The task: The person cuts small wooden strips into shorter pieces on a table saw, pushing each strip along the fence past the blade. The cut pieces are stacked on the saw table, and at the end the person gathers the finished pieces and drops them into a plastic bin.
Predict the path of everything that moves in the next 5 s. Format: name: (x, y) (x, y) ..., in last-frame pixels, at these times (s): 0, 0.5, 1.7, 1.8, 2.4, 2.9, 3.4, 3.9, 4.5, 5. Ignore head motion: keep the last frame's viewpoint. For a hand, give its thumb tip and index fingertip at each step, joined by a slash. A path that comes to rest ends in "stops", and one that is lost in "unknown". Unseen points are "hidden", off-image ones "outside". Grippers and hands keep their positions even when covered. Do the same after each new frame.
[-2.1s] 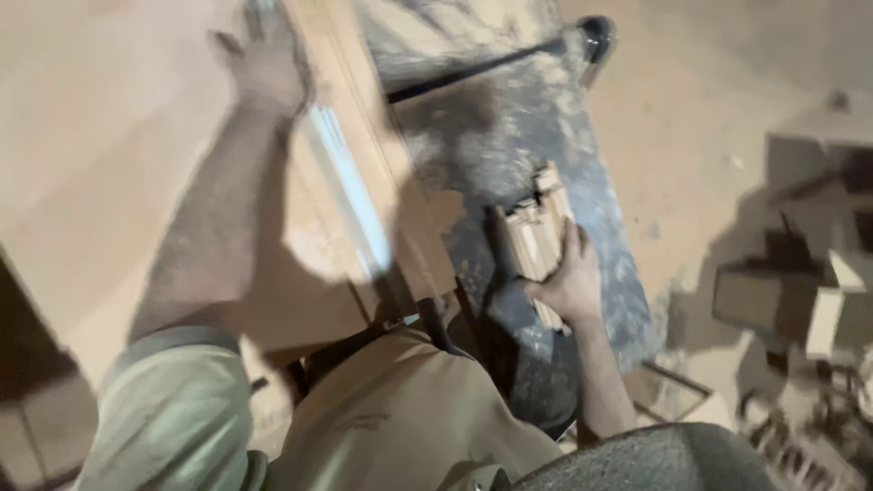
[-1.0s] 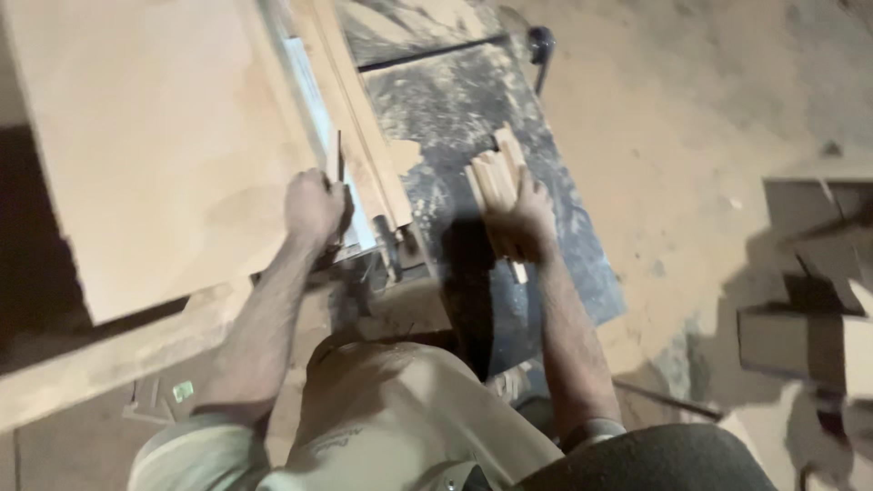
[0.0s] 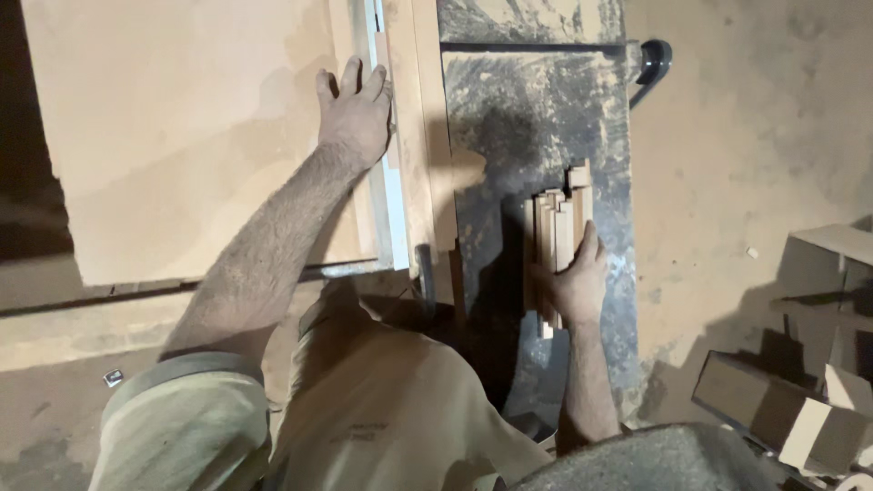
bundle of wooden strips: (559, 248) (554, 248) (551, 228) (549, 226) (557, 232) (562, 244) (557, 247) (549, 234) (555, 244) (553, 241)
thin wooden strip: (387, 101) (377, 4) hidden hidden hidden hidden hidden hidden hidden hidden
thin wooden strip: hidden hidden (474, 194) (384, 164) (393, 176) (383, 103) (371, 15) outside outside hidden
thin wooden strip: hidden hidden hidden hidden hidden hidden hidden hidden (498, 238) (356, 180)
left hand: (387, 124)/(383, 80) outside (433, 219)/(425, 220) (380, 197)/(365, 186) (396, 205)/(391, 166) (385, 123)/(378, 78) (372, 19)/outside (497, 164)/(471, 167) (492, 241)/(497, 235) (370, 187)/(354, 177)
right hand: (535, 269)/(595, 224) (528, 271)/(596, 228) (528, 247)/(585, 201) (528, 239)/(586, 196) (536, 243)/(592, 202) (537, 264)/(594, 225) (529, 265)/(593, 226) (530, 261)/(588, 219) (521, 257)/(589, 228) (507, 271)/(586, 218)

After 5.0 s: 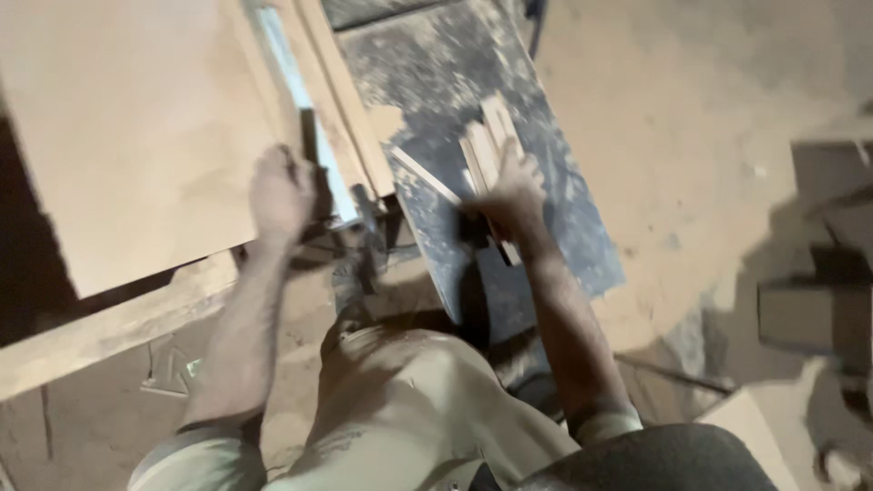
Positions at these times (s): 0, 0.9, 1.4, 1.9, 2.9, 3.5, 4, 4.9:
bundle of wooden strips: (494, 166) (508, 171) (508, 177) (501, 168) (500, 141) (505, 149) (512, 160) (507, 161)
thin wooden strip: (295, 157) (321, 117) (293, 58) hidden hidden hidden hidden hidden
thin wooden strip: hidden hidden hidden hidden (302, 146) (321, 137) (294, 66) outside
left hand: (308, 159)/(293, 155) (323, 129)/(313, 98) (284, 52)/(279, 27) unknown
right hand: (462, 207)/(516, 136) (479, 212)/(526, 147) (483, 218)/(530, 159) (476, 211)/(529, 153) (471, 173)/(523, 116) (477, 177)/(527, 123) (483, 189)/(533, 139) (486, 195)/(535, 142)

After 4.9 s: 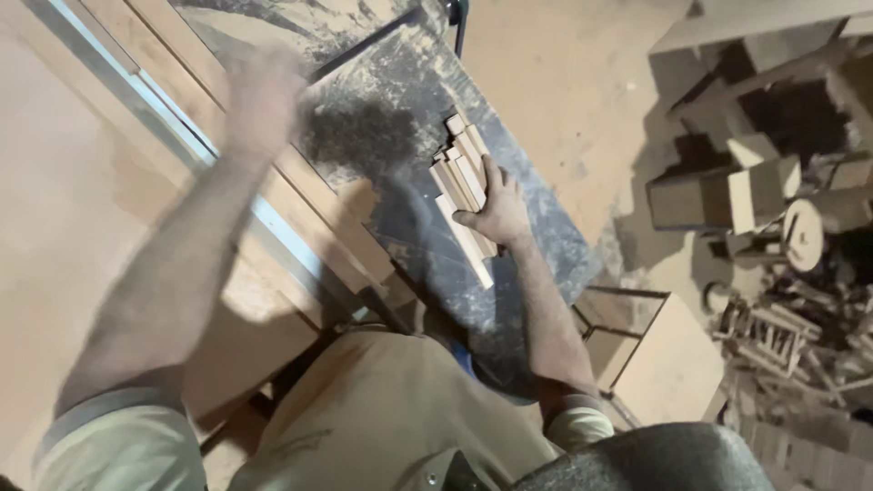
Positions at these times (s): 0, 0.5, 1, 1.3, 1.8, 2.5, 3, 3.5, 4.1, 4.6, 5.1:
bundle of wooden strips: (468, 181) (459, 162) (453, 150) (452, 153) (467, 164) (479, 175) (478, 179) (469, 178) (459, 172) (464, 169) (468, 172)
thin wooden strip: (464, 241) (466, 226) (398, 207) (278, 237) (303, 240) (232, 164) (146, 68) (116, 58) hidden hidden hidden
thin wooden strip: hidden hidden hidden hidden hidden hidden hidden hidden (406, 211) (293, 229) (285, 214)
left hand: (300, 89)/(299, 70) (438, 219)/(440, 211) (358, 233)/(355, 232) (278, 246)/(266, 240) (296, 233)/(272, 213) (226, 164)/(200, 134) (123, 55)/(91, 27) (410, 196)/(409, 197) (411, 220)/(409, 215) (282, 219)/(277, 219) (280, 216)/(263, 196)
right hand: (457, 219)/(489, 156) (450, 196)/(478, 118) (438, 187)/(464, 114) (442, 184)/(465, 115) (452, 193)/(478, 121) (468, 210)/(493, 141) (470, 218)/(496, 148) (464, 215)/(484, 145) (449, 203)/(480, 140) (453, 199)/(474, 130) (458, 205)/(479, 138)

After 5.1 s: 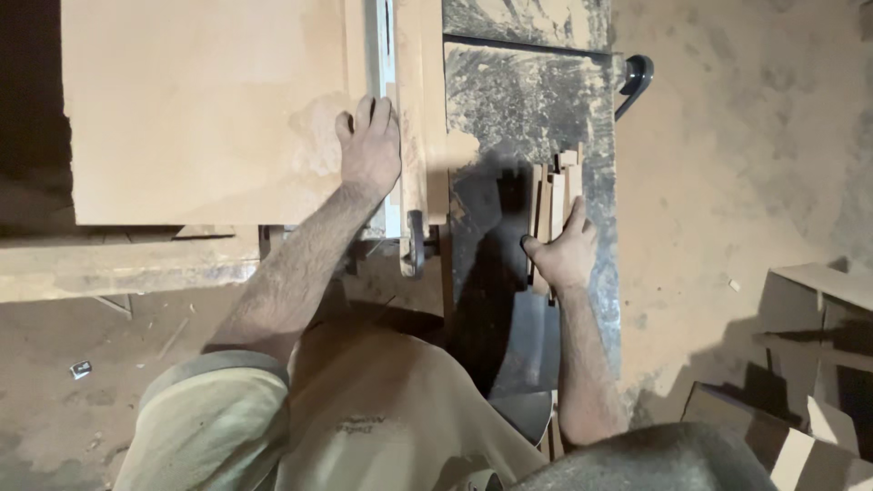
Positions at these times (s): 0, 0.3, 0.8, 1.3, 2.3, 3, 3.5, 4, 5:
bundle of wooden strips: (555, 218) (555, 222) (553, 229) (545, 225) (540, 223) (529, 226) (529, 229) (533, 232) (533, 213)
thin wooden strip: (391, 143) (390, 97) (384, 29) outside hidden hidden hidden hidden hidden
thin wooden strip: hidden hidden hidden hidden (499, 211) (385, 154) (386, 108) (381, 47) hidden
left hand: (387, 141)/(388, 118) (385, 92)/(385, 67) (384, 16)/outside outside (497, 231)/(506, 200) (386, 153)/(387, 143) (382, 111)/(381, 82) (382, 36)/(377, 12) (479, 221)/(496, 216)
right hand: (527, 240)/(585, 198) (528, 250)/(584, 207) (526, 257)/(583, 216) (524, 255)/(580, 220) (516, 250)/(581, 214) (490, 251)/(564, 203) (498, 260)/(564, 210) (498, 265)/(565, 216) (518, 235)/(573, 197)

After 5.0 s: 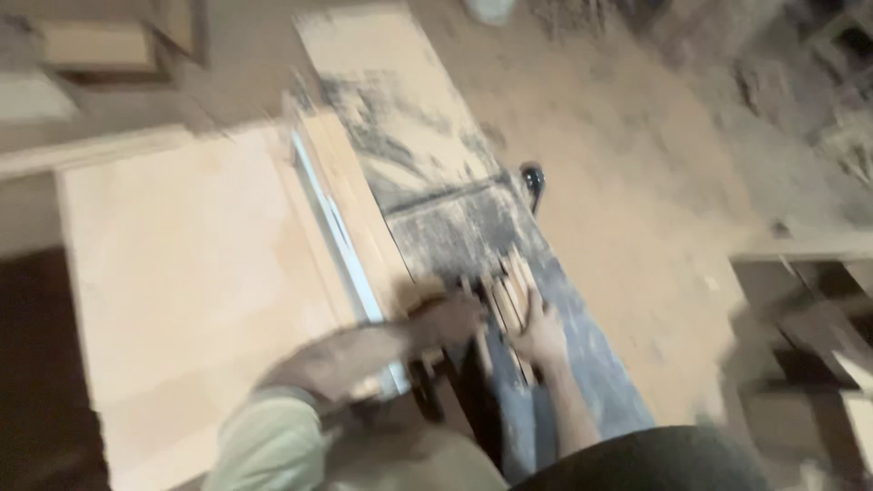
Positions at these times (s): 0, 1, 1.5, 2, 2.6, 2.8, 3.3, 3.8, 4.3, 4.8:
bundle of wooden strips: (510, 311) (516, 305) (522, 311) (522, 315) (521, 318) (539, 319) (540, 321) (540, 323) (541, 327) (532, 321)
thin wooden strip: (477, 327) (376, 310) (359, 271) (337, 220) (311, 170) (311, 170) hidden hidden hidden hidden
thin wooden strip: hidden hidden hidden hidden (504, 332) (503, 324) (368, 300) (375, 313) (353, 267) (327, 205)
left hand: (471, 337)/(482, 326) (380, 318)/(369, 290) (368, 296)/(353, 257) (340, 237)/(327, 205) (442, 254)/(445, 252) (499, 329)/(503, 326) (381, 315)/(366, 314) (380, 331)/(366, 301) (361, 284)/(342, 253) (333, 213)/(315, 185)
right hand: (507, 334)/(534, 285) (505, 326)/(528, 280) (510, 336)/(534, 291) (513, 347)/(539, 300) (514, 346)/(546, 297) (527, 339)/(560, 291) (528, 341)/(557, 298) (526, 344)/(555, 300) (531, 355)/(559, 309) (517, 349)/(548, 306)

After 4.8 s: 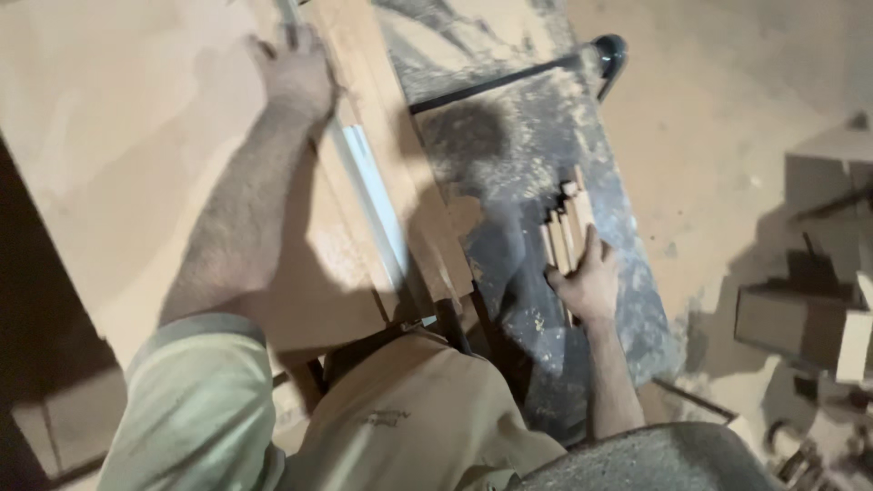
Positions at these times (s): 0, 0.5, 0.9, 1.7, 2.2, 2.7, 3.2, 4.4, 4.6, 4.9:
bundle of wooden strips: (572, 241) (571, 238) (592, 248) (576, 246) (572, 249) (576, 255) (570, 259) (575, 240) (577, 242) (581, 245)
thin wooden strip: (334, 71) (303, 25) (303, 25) hidden hidden hidden hidden hidden hidden hidden
thin wooden strip: hidden hidden (550, 256) (371, 236) (399, 229) (378, 174) (348, 112) hidden hidden hidden
thin wooden strip: hidden hidden hidden (549, 263) (549, 263) (549, 263) (549, 263) (514, 219) (385, 224) (383, 224)
left hand: (341, 83)/(317, 39) (505, 193)/(498, 194) (522, 259)/(550, 248) (383, 250)/(371, 245) (404, 255)/(388, 216) (373, 189)/(362, 164) (334, 113)/(333, 109) (472, 219)/(465, 218) (386, 231)/(375, 224) (389, 229)/(371, 221)
right hand: (548, 270)/(595, 226) (550, 265)/(601, 217) (566, 271)/(625, 225) (552, 278)/(599, 229) (552, 281)/(597, 229) (557, 294)/(604, 241) (552, 297)/(600, 242) (555, 250)/(599, 215) (558, 257)/(598, 223) (560, 258)/(603, 215)

